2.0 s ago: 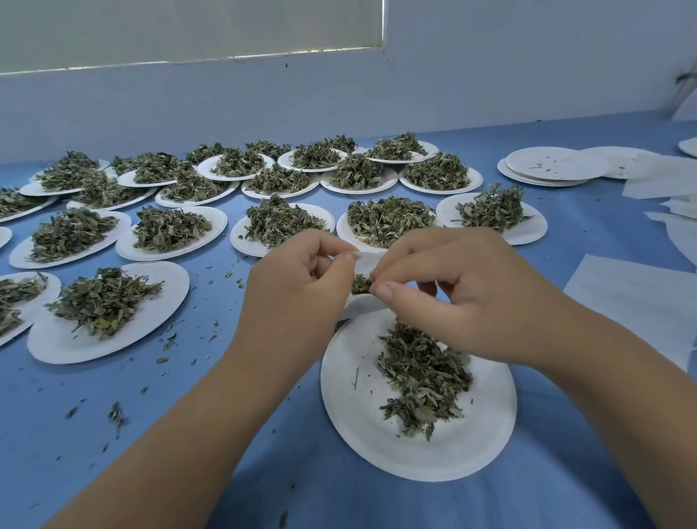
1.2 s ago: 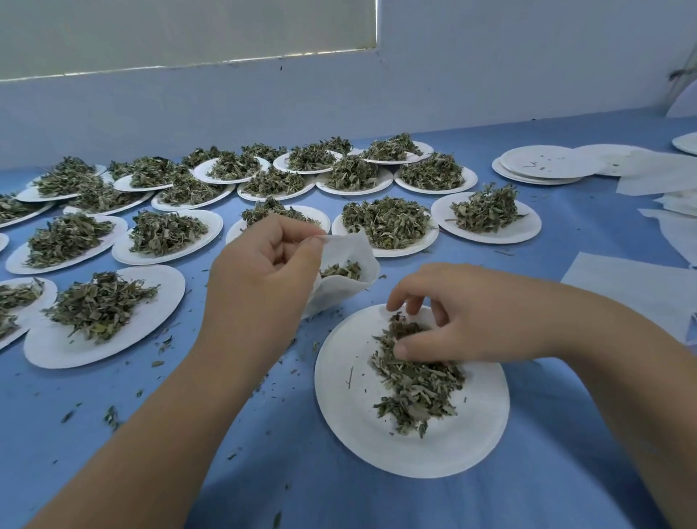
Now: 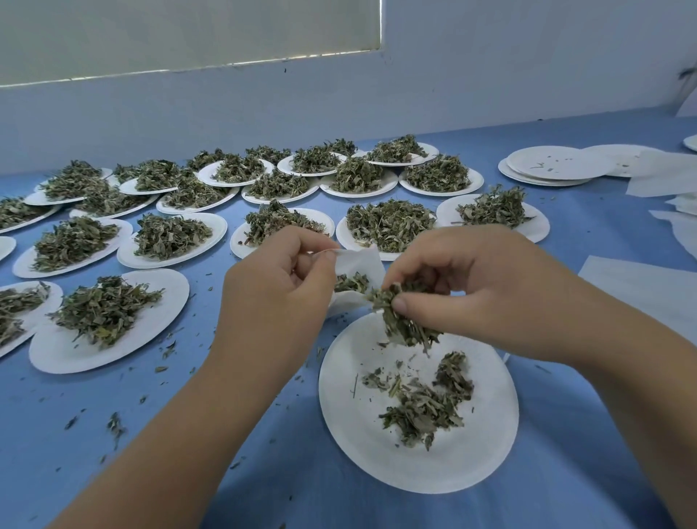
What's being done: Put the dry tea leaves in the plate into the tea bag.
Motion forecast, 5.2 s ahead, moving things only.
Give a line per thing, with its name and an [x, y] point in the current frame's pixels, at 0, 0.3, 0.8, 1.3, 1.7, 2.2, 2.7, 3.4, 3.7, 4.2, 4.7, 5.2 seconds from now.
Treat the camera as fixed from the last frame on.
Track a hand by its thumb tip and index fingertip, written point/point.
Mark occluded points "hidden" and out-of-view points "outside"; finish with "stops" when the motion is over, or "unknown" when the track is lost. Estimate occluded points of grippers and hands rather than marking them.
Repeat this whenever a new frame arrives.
white drawstring tea bag: [353, 281] [365, 285] [370, 300] [367, 311] [352, 287] [356, 297] [331, 278] [334, 278] [337, 280] [366, 296] [368, 299] [355, 289]
left hand: [328, 252]/[344, 256] [352, 268]/[363, 274] [364, 276]/[378, 282] [371, 277]/[387, 287] [332, 247]/[342, 256] [346, 257]/[360, 263] [306, 231]/[321, 238] [309, 231]/[324, 234] [312, 233]/[327, 236] [351, 259]/[365, 265] [365, 263]/[380, 269] [329, 245]/[342, 250]
right hand: [389, 304]/[383, 300] [383, 297]/[372, 293] [377, 300]/[379, 287] [374, 300]/[380, 301] [337, 343]/[379, 264] [347, 318]/[345, 317] [361, 372]/[354, 319] [372, 374]/[346, 380] [375, 349]/[351, 352] [373, 293]/[366, 269] [371, 287]/[373, 290] [393, 302]/[429, 310]

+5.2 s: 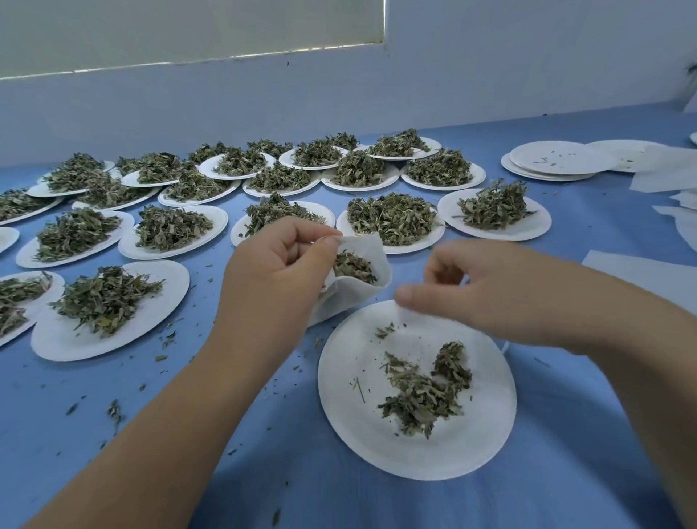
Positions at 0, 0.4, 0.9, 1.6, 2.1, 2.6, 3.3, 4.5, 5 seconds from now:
white drawstring tea bag: [353, 279] [360, 283] [357, 282] [360, 282] [363, 283] [379, 291] [383, 295] [375, 296] [377, 299]
pile of dry tea leaves: [425, 389] [418, 384] [414, 367] [407, 363] [425, 332] [416, 286] [408, 287] [389, 287] [392, 294]
left hand: [327, 235]/[340, 240] [334, 239]/[348, 243] [330, 238]/[345, 242] [335, 239]/[350, 243] [341, 243]/[354, 248] [374, 267]/[386, 273] [378, 266]/[390, 275] [370, 258]/[382, 264] [371, 259]/[386, 266]
right hand: [389, 290]/[426, 301] [396, 453]/[399, 354] [393, 418]/[399, 331] [375, 387]/[371, 374] [390, 362]/[382, 345] [378, 299]/[385, 296] [379, 312]/[390, 283] [377, 279]/[361, 269] [376, 281]/[377, 276]

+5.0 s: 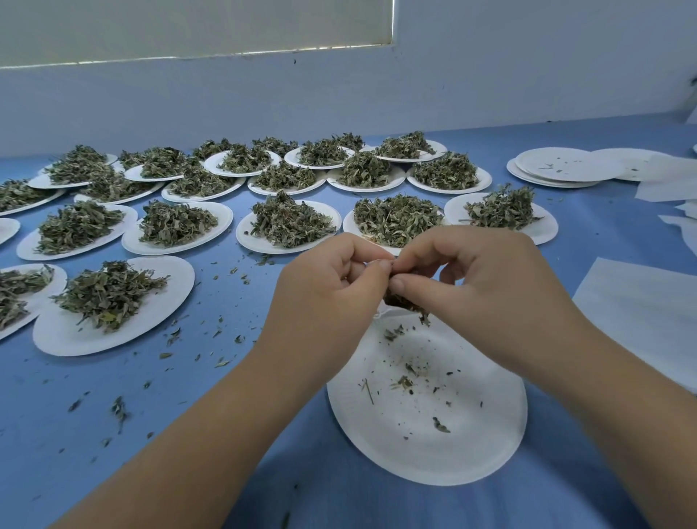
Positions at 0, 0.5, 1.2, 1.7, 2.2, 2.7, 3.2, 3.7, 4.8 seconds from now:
white drawstring tea bag: [390, 301] [387, 299] [366, 279] [382, 295] [364, 282] [374, 295] [359, 281] [366, 282] [368, 284]
pile of dry tea leaves: [405, 297] [401, 289] [375, 263] [388, 284] [370, 255] [364, 262] [358, 269] [365, 274] [367, 276]
left hand: [384, 260]/[400, 268] [378, 255]/[391, 264] [346, 239]/[357, 248] [376, 257]/[385, 266] [357, 239]/[371, 244] [380, 250]/[391, 254] [339, 231]/[351, 237] [344, 236]/[357, 242] [350, 234]/[364, 245]
right hand: [389, 283]/[392, 278] [390, 263]/[393, 270] [405, 279]/[405, 271] [384, 287]/[392, 281] [367, 298]/[354, 275] [345, 337]/[358, 334] [389, 332]/[412, 342] [394, 381]/[412, 373] [386, 369]/[404, 375]

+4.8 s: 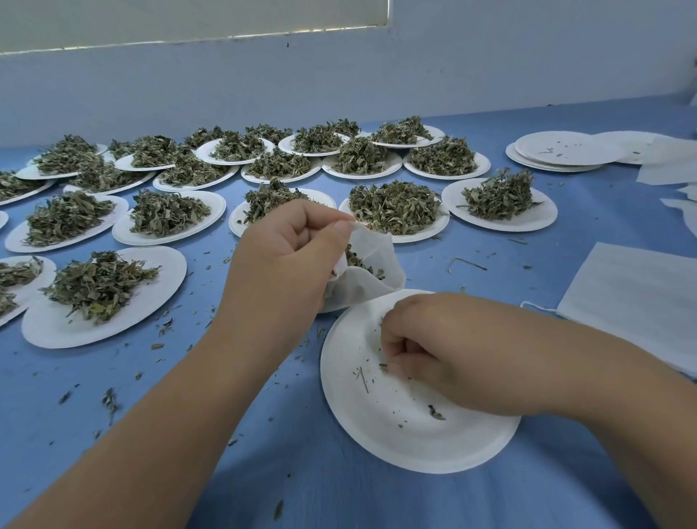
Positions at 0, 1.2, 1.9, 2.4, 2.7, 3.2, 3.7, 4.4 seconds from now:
white drawstring tea bag: [362, 270] [360, 270] [375, 276] [389, 277] [386, 279] [369, 256] [377, 261] [369, 257]
pile of dry tea leaves: [360, 262] [358, 261] [377, 276] hidden hidden hidden hidden hidden
left hand: [342, 219]/[356, 230] [338, 219]/[352, 228] [364, 231]/[377, 237] [371, 235]/[389, 240] [371, 237]/[391, 241] [354, 224]/[368, 227] [362, 229]/[381, 234] [356, 223]/[372, 228]
right hand: [381, 357]/[399, 363] [390, 362]/[383, 376] [385, 274]/[383, 276] [359, 283]/[356, 254] [355, 260]/[360, 250] [351, 277]/[333, 257] [342, 263]/[344, 262] [335, 257]/[323, 255]

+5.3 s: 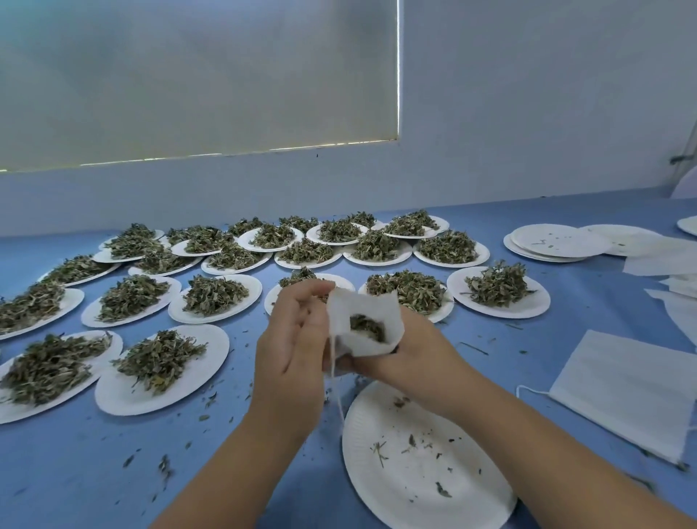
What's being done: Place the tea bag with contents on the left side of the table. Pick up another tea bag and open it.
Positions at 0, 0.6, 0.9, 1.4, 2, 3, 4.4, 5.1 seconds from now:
white drawstring tea bag: [366, 326] [252, 287] outside outside outside hidden hidden hidden
white paper plate: [429, 458] [429, 458] [429, 458] [429, 458] [429, 458] [429, 458] [559, 250] [538, 237]
left hand: [320, 307]/[344, 290] [235, 319]/[244, 298] outside outside outside [339, 391]/[350, 397] [446, 325]/[464, 324] [456, 332]/[473, 334]
right hand: [333, 363]/[337, 327] [260, 284]/[258, 289] outside outside outside [400, 355]/[397, 347] [602, 263]/[598, 251] [592, 259]/[587, 263]

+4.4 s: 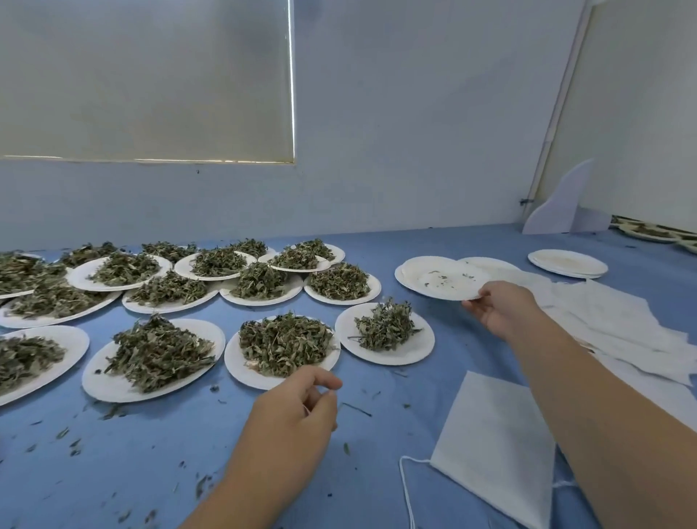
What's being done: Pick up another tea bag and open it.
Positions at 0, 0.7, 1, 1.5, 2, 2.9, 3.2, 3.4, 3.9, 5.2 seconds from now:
white paper plate: [444, 278] [429, 264] stops
white drawstring tea bag: [498, 445] [498, 445] [498, 445] [467, 432] [253, 506] outside outside outside outside outside
left hand: [324, 389]/[343, 388] [335, 395]/[354, 397] [338, 407]/[356, 412] [347, 403]/[362, 377] [226, 492]/outside outside outside outside outside outside
right hand: [477, 298]/[473, 287] [469, 295]/[465, 298] [446, 403]/[470, 409] [479, 456]/[503, 464] [177, 470]/[187, 457] outside outside outside outside [277, 488]/[282, 485]

